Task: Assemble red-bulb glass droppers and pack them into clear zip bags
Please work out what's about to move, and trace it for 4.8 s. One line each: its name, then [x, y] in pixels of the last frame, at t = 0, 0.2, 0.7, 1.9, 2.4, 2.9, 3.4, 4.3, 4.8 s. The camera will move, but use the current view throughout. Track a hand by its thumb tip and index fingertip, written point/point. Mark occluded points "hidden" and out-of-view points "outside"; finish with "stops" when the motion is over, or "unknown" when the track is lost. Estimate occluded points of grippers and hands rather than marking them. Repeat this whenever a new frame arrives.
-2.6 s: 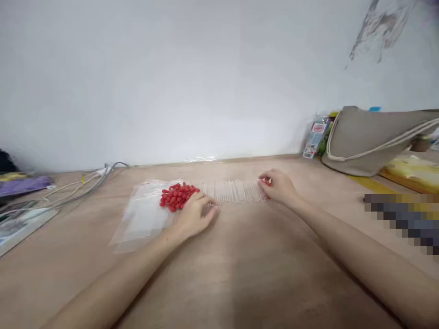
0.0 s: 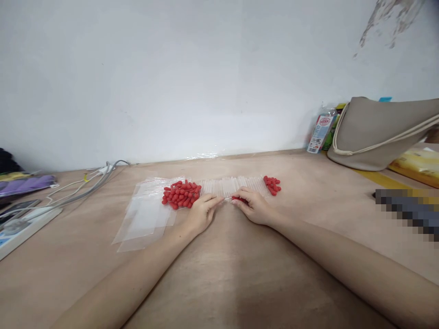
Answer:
red rubber bulb: [236, 197] [237, 197] [238, 203] [241, 203] [239, 203] [239, 200] [239, 201] [241, 196] [259, 166]
clear glass dropper tube: [224, 199] [225, 199] [227, 204] [227, 203] [226, 204] [227, 202] [226, 203] [227, 200] [255, 181]
left hand: [215, 204]/[227, 199] [215, 204]/[229, 200] [220, 207]/[232, 203] [222, 207]/[228, 204] [221, 207]/[227, 204] [221, 205]/[225, 204] [223, 206]/[226, 205] [224, 205]/[226, 200] [215, 201]/[216, 196]
right hand: [234, 201]/[231, 202] [234, 201]/[234, 205] [234, 208]/[230, 209] [237, 206]/[236, 207] [235, 205]/[233, 206] [234, 204]/[235, 204] [234, 206]/[234, 206] [238, 202]/[235, 198] [252, 158]/[257, 163]

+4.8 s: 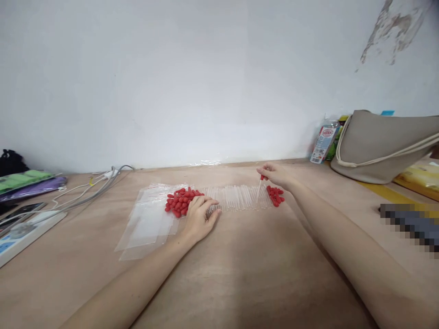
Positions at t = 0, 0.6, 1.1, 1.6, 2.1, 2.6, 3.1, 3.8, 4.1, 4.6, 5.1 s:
red rubber bulb: [263, 176] [252, 187] stops
red rubber bulb: hidden hidden hidden [270, 188] [255, 197] [246, 217] [242, 215] [246, 219] [245, 225] [246, 215] [246, 216]
clear glass dropper tube: hidden hidden hidden hidden [229, 202] [228, 212] [229, 215] [232, 220] [233, 225] [232, 217] [233, 218]
left hand: [218, 210]/[220, 205] [219, 205]/[218, 205] [228, 193]/[221, 192] [229, 193]/[222, 194] [223, 205]/[227, 206] [221, 217]/[229, 212] [224, 218]/[229, 217] [228, 223]/[235, 224] [227, 227]/[235, 229] [228, 220]/[234, 214] [230, 219]/[234, 219]
right hand: [256, 167]/[261, 172] [261, 178]/[266, 181] [269, 188]/[274, 191] [272, 193]/[274, 184] [251, 193]/[253, 194] [241, 221]/[236, 217] [239, 221]/[237, 223] [242, 223]/[241, 226] [242, 230]/[242, 233] [243, 218]/[238, 212] [244, 220]/[243, 220]

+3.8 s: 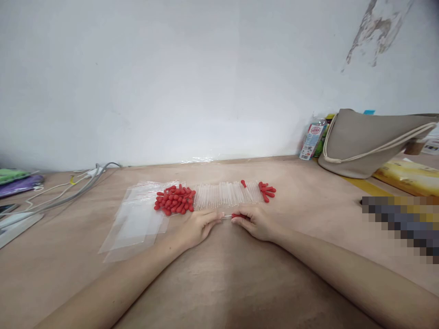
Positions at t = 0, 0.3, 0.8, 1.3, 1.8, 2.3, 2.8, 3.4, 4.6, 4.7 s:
red rubber bulb: [237, 216] [236, 222] [237, 212] [237, 213] [235, 213] [259, 169] [246, 182] stops
clear glass dropper tube: [224, 217] [224, 222] [224, 214] [224, 215] [223, 215] [258, 187] [253, 193] stops
red rubber bulb: hidden hidden hidden hidden hidden hidden hidden [262, 185] [255, 178] [249, 191]
left hand: [219, 220]/[227, 221] [219, 224]/[226, 226] [220, 217]/[225, 211] [221, 216]/[225, 216] [222, 217]/[226, 215] [221, 217]/[222, 203] [221, 213]/[220, 212] [234, 187]/[224, 186] [219, 210]/[224, 208] [219, 210]/[223, 208]
right hand: [233, 220]/[232, 223] [233, 226]/[233, 229] [234, 215]/[230, 209] [235, 216]/[235, 216] [233, 217]/[231, 216] [254, 162]/[252, 163] [249, 175]/[252, 174] [262, 187]/[266, 181] [250, 182]/[250, 176] [244, 192]/[245, 190]

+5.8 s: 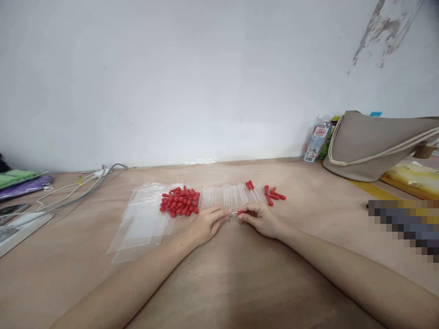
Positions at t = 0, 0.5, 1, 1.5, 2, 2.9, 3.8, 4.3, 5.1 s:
red rubber bulb: [242, 212] [243, 216] [243, 219] [242, 207] [252, 172] [254, 185] stops
clear glass dropper tube: [230, 214] [232, 217] [231, 219] [229, 210] [254, 187] [259, 196] stops
red rubber bulb: hidden hidden hidden hidden hidden [270, 188] [266, 176] [248, 201] [242, 209]
clear glass dropper tube: hidden hidden hidden hidden hidden hidden [236, 185] [227, 206] [229, 209]
left hand: [227, 217]/[234, 214] [226, 219]/[235, 217] [229, 222]/[235, 220] [228, 216]/[232, 212] [226, 217]/[228, 217] [235, 192]/[230, 192] [232, 189]/[231, 189] [218, 211]/[226, 206] [220, 213]/[227, 209]
right hand: [238, 216]/[239, 221] [240, 219]/[239, 222] [236, 222]/[236, 224] [234, 211]/[235, 206] [245, 173]/[246, 172] [273, 190]/[270, 191] [270, 181]/[266, 175] [243, 206]/[246, 200] [240, 213]/[237, 210]

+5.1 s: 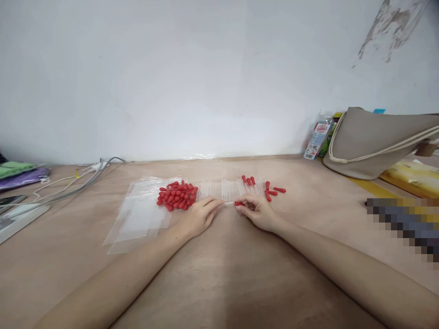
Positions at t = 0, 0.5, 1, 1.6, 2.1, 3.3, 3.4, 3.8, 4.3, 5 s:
red rubber bulb: [239, 204] [242, 205] [242, 209] [241, 208] [265, 170] [250, 176] stops
clear glass dropper tube: [227, 204] [229, 206] [230, 209] [230, 208] [251, 175] [254, 188] stops
red rubber bulb: [268, 185] [268, 185] [268, 185] [268, 185] [268, 185] hidden hidden [269, 184] [262, 171] [244, 207]
clear glass dropper tube: hidden hidden hidden hidden hidden hidden hidden hidden [227, 177] [230, 210]
left hand: [217, 208]/[225, 203] [213, 211]/[230, 206] [217, 212]/[231, 209] [223, 212]/[233, 208] [221, 202]/[220, 186] [227, 184]/[221, 185] [228, 184]/[220, 185] [224, 184]/[218, 187] [227, 180]/[222, 183] [222, 214]/[227, 209]
right hand: [238, 208]/[234, 205] [238, 208]/[236, 208] [240, 213]/[235, 212] [237, 211]/[235, 211] [261, 159]/[262, 166] [262, 182]/[269, 185] [263, 184]/[269, 186] [266, 181]/[268, 182] [268, 169]/[264, 167] [245, 209]/[239, 208]

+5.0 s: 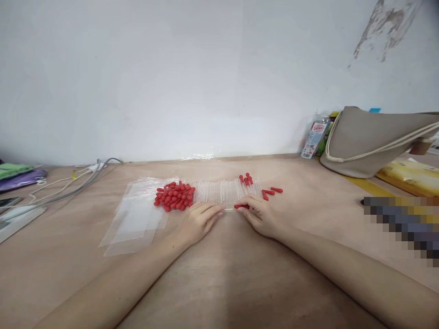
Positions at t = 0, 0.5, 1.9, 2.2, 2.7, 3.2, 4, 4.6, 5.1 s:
red rubber bulb: [240, 207] [239, 210] [236, 216] [238, 204] [261, 165] [255, 180] stops
clear glass dropper tube: [227, 210] [226, 210] [227, 217] [226, 207] [259, 181] [258, 192] stops
red rubber bulb: [270, 192] [270, 192] [270, 192] [270, 192] [270, 192] [270, 192] [268, 192] [259, 173] [240, 207]
clear glass dropper tube: hidden hidden hidden hidden hidden hidden hidden [226, 180] [227, 210]
left hand: [219, 215]/[224, 209] [217, 215]/[226, 210] [222, 219]/[231, 215] [225, 215]/[230, 202] [221, 212]/[224, 205] [221, 213]/[222, 208] [224, 187]/[218, 190] [226, 183]/[221, 186] [223, 212]/[222, 211]
right hand: [241, 209]/[235, 208] [238, 215]/[234, 212] [233, 221]/[233, 221] [234, 209]/[233, 207] [257, 166]/[257, 163] [256, 175]/[258, 175] [266, 193]/[273, 196] [258, 177]/[258, 171] [241, 210]/[239, 208]

